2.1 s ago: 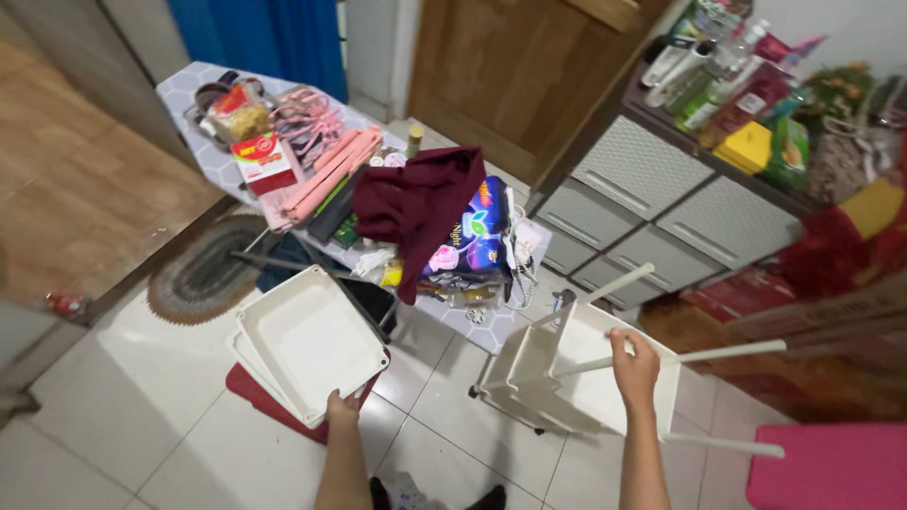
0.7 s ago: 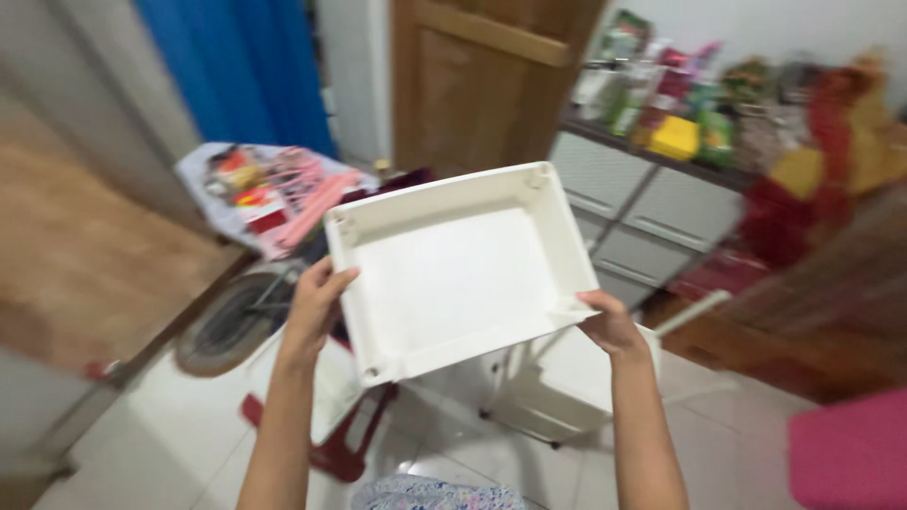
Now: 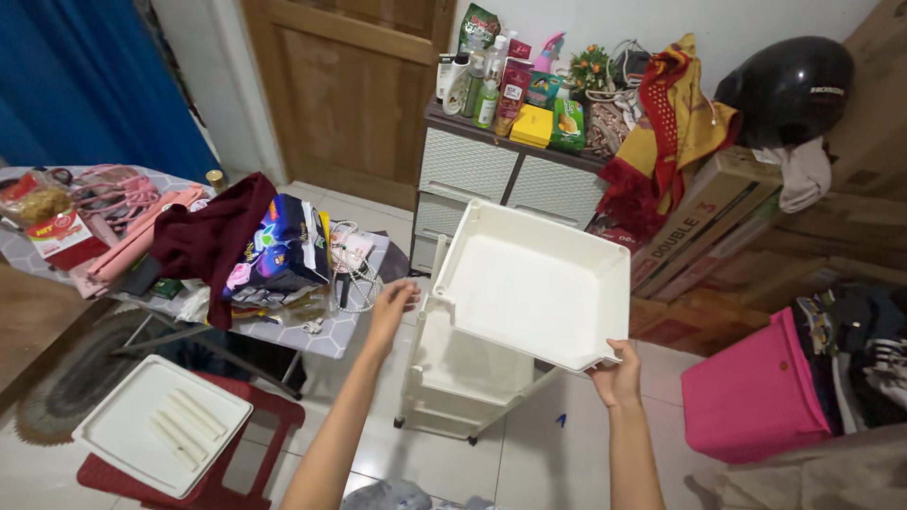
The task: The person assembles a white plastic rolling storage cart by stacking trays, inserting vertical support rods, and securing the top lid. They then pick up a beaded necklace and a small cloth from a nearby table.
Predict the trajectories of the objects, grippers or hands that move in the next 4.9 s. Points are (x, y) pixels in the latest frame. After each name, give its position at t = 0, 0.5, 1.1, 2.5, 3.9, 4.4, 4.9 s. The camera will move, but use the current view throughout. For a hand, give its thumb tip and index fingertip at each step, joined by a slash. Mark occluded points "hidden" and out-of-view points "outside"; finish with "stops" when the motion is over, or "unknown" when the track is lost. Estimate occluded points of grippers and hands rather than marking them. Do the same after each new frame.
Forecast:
white plastic tray: (536, 288) (508, 289) (512, 288) (510, 297) (525, 284) (520, 293) (514, 284)
white rolling storage cart: (465, 375) (465, 375) (465, 375) (465, 375) (455, 366) (448, 368) (448, 365)
left hand: (409, 288)/(415, 285) (422, 298)/(421, 289) (425, 303)/(425, 291) (431, 303)/(426, 287) (442, 313)/(456, 319) (443, 277)/(443, 268) (445, 279)/(447, 264)
right hand: (612, 343)/(601, 328) (586, 324)/(583, 314) (585, 333)/(582, 320) (587, 336)/(579, 328) (449, 287)/(464, 261) (445, 279)/(446, 250) (441, 277)/(441, 247)

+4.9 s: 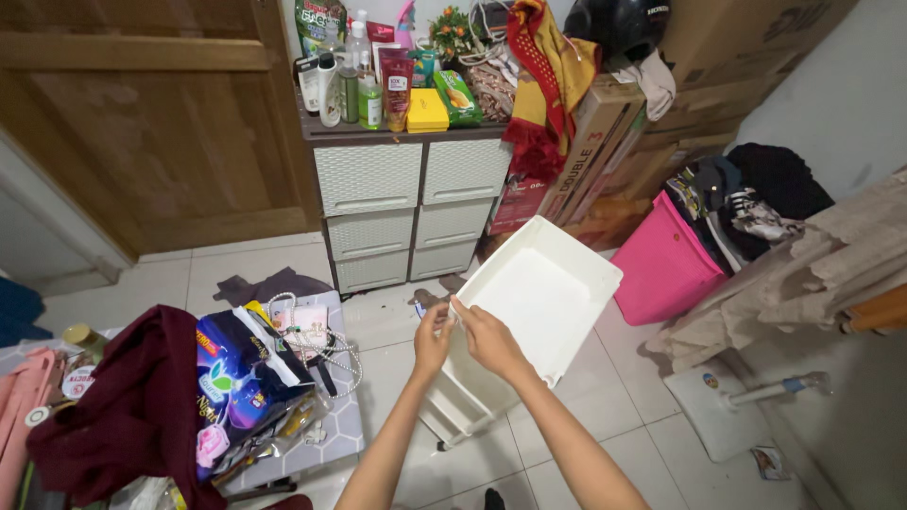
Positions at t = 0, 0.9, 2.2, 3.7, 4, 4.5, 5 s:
white plastic tray: (539, 300) (553, 302) (568, 309) (565, 309) (557, 307) (558, 303) (526, 324)
white rolling storage cart: (465, 394) (484, 396) (504, 409) (500, 407) (488, 399) (474, 382) (501, 415)
left hand: (452, 321)/(446, 304) (460, 336)/(450, 322) (562, 401)/(545, 397) (548, 407)/(531, 403) (554, 410)/(533, 401) (550, 410)/(528, 402) (456, 385)/(445, 374)
right hand: (467, 328)/(453, 297) (496, 313)/(498, 288) (574, 399)/(566, 382) (519, 366)/(517, 326) (514, 255)/(514, 210) (421, 296)/(413, 269) (557, 270)/(568, 272)

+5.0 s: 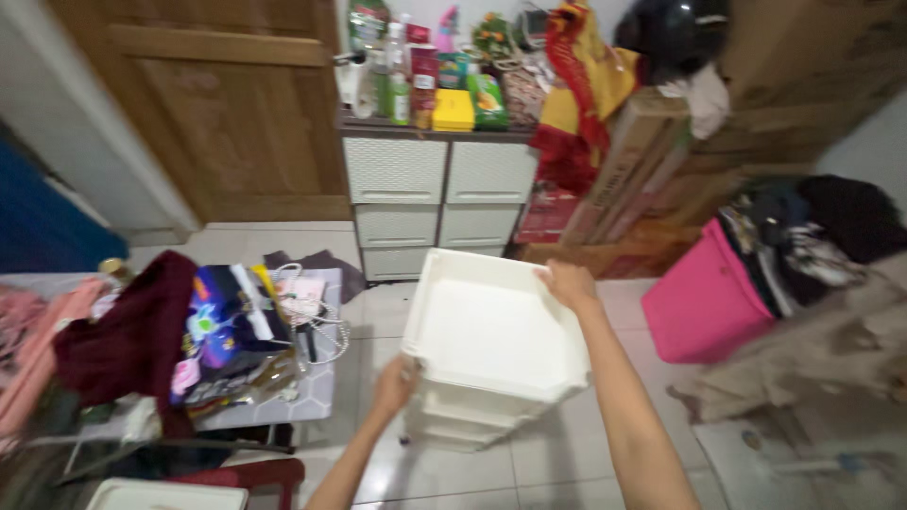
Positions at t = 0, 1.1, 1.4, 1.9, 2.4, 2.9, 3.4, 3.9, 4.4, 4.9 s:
white plastic tray: (496, 323) (483, 309) (484, 307) (476, 303) (482, 307) (489, 303) (489, 311) (497, 310) (485, 313) (505, 302)
white rolling storage cart: (468, 411) (524, 428) (523, 426) (502, 418) (496, 430) (481, 433) (477, 433) (486, 423) (490, 415) (482, 390)
left hand: (418, 370)/(409, 358) (564, 366)/(568, 355) (540, 342)/(543, 326) (478, 291)/(440, 254) (444, 413)/(445, 400) (451, 405)/(443, 395) (386, 399)/(386, 390) (440, 339)/(425, 323) (442, 323)/(417, 310) (513, 348)/(528, 351)
right hand: (535, 273)/(551, 277) (569, 396)/(564, 380) (631, 301)/(649, 273) (540, 330)/(553, 298) (495, 379)/(496, 356) (461, 389)/(458, 369) (399, 376)/(403, 332) (486, 341)/(498, 299) (534, 341)/(556, 306) (581, 318)/(630, 306)

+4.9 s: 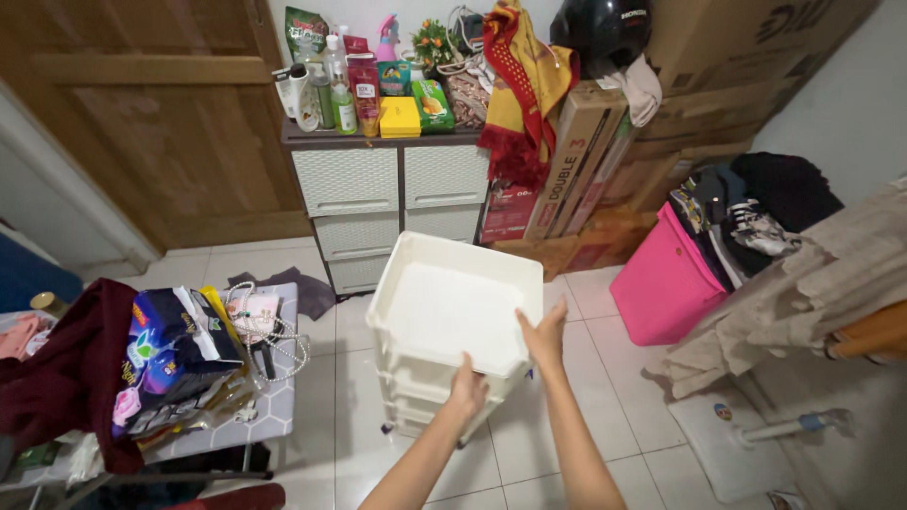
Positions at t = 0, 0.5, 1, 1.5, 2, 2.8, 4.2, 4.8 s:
white rolling storage cart: (432, 390) (450, 399) (444, 376) stops
white support rod: outside outside outside outside outside outside (516, 291) (443, 224)
white support rod: outside outside outside outside outside outside (462, 322) hidden
pair of white support rods: outside outside outside outside outside outside (457, 319) (497, 295)
left hand: (461, 346)/(478, 347) (402, 373)/(398, 362) (318, 441)/(329, 430) outside outside outside (468, 311)/(467, 306) (366, 257)/(359, 243)
right hand: (519, 309)/(563, 293) (533, 331)/(551, 307) (538, 350)/(558, 334) (376, 448)/(375, 425) outside outside (500, 317)/(507, 303) (421, 202)/(423, 222)

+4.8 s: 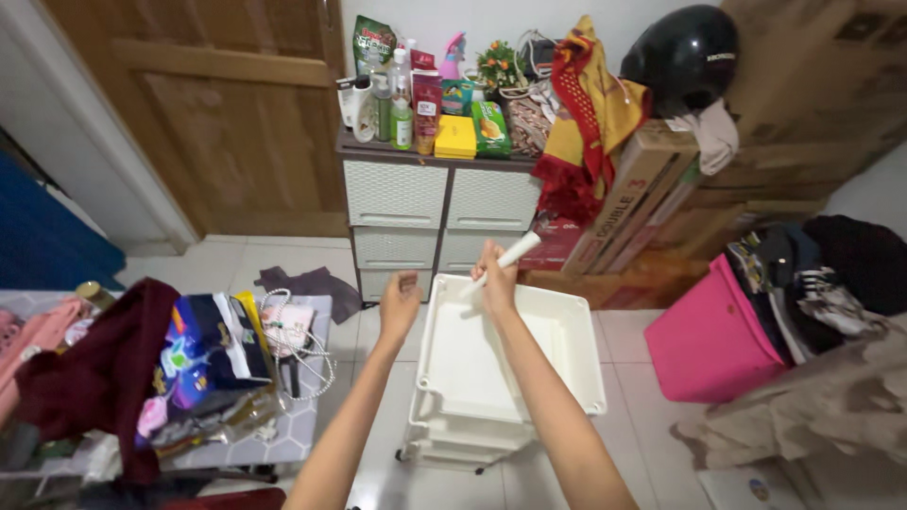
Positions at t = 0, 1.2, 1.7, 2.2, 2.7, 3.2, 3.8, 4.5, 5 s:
white plastic tray: (510, 347) (511, 338) (509, 335) (509, 352) (517, 343) (520, 343) (524, 345) (523, 330) (520, 330)
white rolling storage cart: (461, 436) (413, 369) (415, 373) (413, 374) (418, 380) (421, 378) (424, 389) (424, 376) (427, 372)
white support rod: (503, 261) (454, 262) (447, 271) (448, 249) (449, 256) (443, 253) (442, 261) (450, 256) (444, 265)
left hand: (421, 289)/(416, 273) (439, 289)/(436, 274) (437, 285)/(433, 267) (443, 294)/(450, 288) (436, 288)/(437, 280) (440, 291)/(441, 275) (438, 295)/(444, 287) (442, 278)/(437, 265) (433, 238)/(451, 256)
right hand: (490, 242)/(489, 264) (433, 233)/(442, 255) (434, 235)/(433, 256) (432, 230)/(454, 242) (442, 207)/(444, 238) (420, 233)/(443, 248) (417, 227)/(435, 244) (441, 225)/(436, 245) (464, 257)/(466, 265)

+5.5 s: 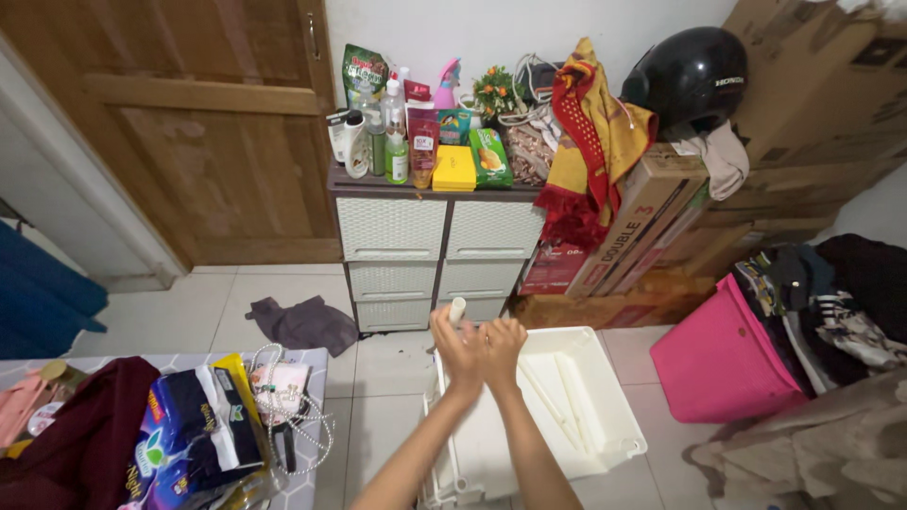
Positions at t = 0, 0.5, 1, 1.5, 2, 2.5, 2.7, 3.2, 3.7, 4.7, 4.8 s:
white plastic tray: (541, 411) (543, 414) (540, 414) (540, 410) (537, 411) (541, 416) (543, 424) (537, 425) (536, 422) (511, 422) (512, 423)
white rolling storage cart: (444, 465) (437, 463) (429, 463) (425, 453) (423, 452) (426, 459) (429, 463) (432, 470) outside hidden hidden
white support rod: (455, 326) (456, 325) (447, 328) (447, 320) (446, 323) (451, 324) (461, 326) (465, 331) (481, 325) stops
white support rod: (543, 401) (543, 401) (543, 401) (543, 401) (543, 401) (543, 401) (543, 401) (548, 423) (705, 343) (685, 332) (680, 328)
left hand: (463, 315)/(458, 317) (469, 293)/(465, 320) (462, 360)/(446, 324) (441, 336)/(445, 335) (453, 351)/(457, 339) (453, 343)/(448, 341) (454, 345)/(450, 344) (463, 356)/(452, 341) (571, 369)/(569, 351) (623, 363)/(619, 348) (625, 363)/(620, 347)
right hand: (480, 325)/(483, 336) (481, 331)/(484, 340) (440, 323)/(434, 328) (441, 288)/(439, 317) (420, 326)/(442, 343) (446, 305)/(442, 330) (452, 308)/(447, 330) (534, 393)/(547, 388) (705, 303)/(695, 333) (640, 315)/(646, 341) (636, 315)/(643, 341)

